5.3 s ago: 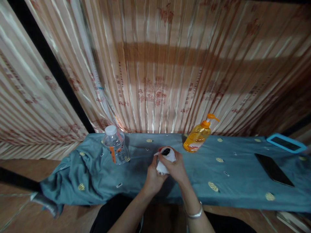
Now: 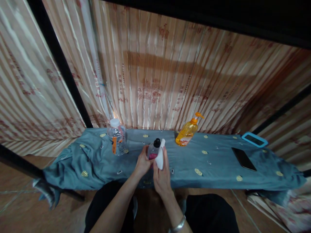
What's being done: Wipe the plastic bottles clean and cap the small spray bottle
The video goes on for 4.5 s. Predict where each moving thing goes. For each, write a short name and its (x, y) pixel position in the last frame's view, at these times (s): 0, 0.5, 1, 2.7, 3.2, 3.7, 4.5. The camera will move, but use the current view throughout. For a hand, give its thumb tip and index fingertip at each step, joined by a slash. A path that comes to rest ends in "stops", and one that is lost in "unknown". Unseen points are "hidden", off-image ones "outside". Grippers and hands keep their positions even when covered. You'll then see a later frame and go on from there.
small clear bottle with pink label and black cap: (154, 151) (154, 152) (144, 145) (189, 142) (189, 144) stops
white tissue: (160, 155) (162, 162) (162, 162) (164, 164) (164, 164) (164, 164) (158, 163)
left hand: (157, 158)/(153, 146) (158, 155)/(153, 145) (150, 148)/(143, 141) (158, 156)/(155, 144) (153, 165)/(149, 154) (142, 161)/(135, 152) (129, 146)/(121, 137)
right hand: (156, 159)/(162, 148) (162, 156)/(156, 157) (167, 155)/(174, 152) (183, 146)/(189, 145) (189, 153)/(192, 154) (173, 158)/(176, 158) (158, 157)/(162, 160)

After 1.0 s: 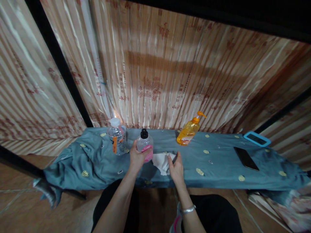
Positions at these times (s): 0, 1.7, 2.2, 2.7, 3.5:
small clear bottle with pink label and black cap: (145, 146) (190, 141) (190, 144) stops
left hand: (151, 148)/(144, 141) (158, 156)/(155, 144) (154, 165)/(149, 154) (142, 161)/(135, 152) (129, 146)/(121, 137)
right hand: (168, 155)/(175, 152) (184, 145)/(190, 145) (190, 152)/(193, 153) (174, 157)/(177, 158) (159, 157)/(163, 160)

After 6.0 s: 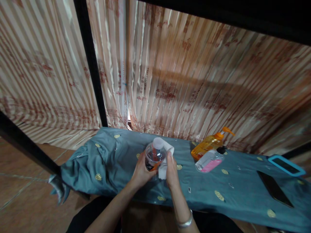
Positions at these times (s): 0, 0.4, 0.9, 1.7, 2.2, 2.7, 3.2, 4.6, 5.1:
white tissue: hidden (156, 178) (157, 175) (168, 152) (140, 165) (138, 168) (160, 164) (165, 161) (171, 163)
clear drink bottle with orange label and white cap: (154, 157) (155, 156) (151, 155) (131, 142) (134, 140) (133, 140) (138, 139) (142, 141) (141, 140)
left hand: (156, 169)/(150, 149) (157, 167)/(151, 148) (155, 164)/(147, 146) (137, 149)/(125, 135) (138, 148)/(128, 134) (138, 147)/(127, 134) (142, 147)/(132, 133) (146, 148)/(135, 133) (146, 147)/(135, 133)

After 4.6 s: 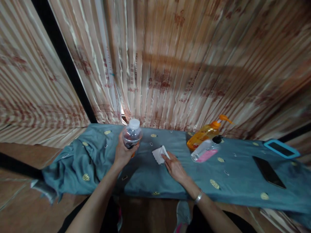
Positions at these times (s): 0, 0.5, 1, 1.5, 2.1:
white tissue: (160, 155) (166, 157) (177, 145) (195, 169) (130, 178)
right hand: (167, 162)/(163, 154) (166, 165)/(164, 160) (173, 153)/(174, 148) (198, 180)/(193, 170) (130, 179)/(127, 170)

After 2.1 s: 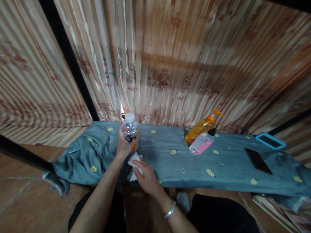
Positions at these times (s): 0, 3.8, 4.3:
white tissue: (135, 165) (161, 157) (161, 157)
black smartphone: (258, 161) (199, 168) (155, 142)
left hand: (137, 139)/(123, 124) (174, 158)/(173, 157) (151, 135)/(155, 137)
right hand: (134, 169)/(130, 161) (210, 185)/(210, 171) (159, 152)/(163, 144)

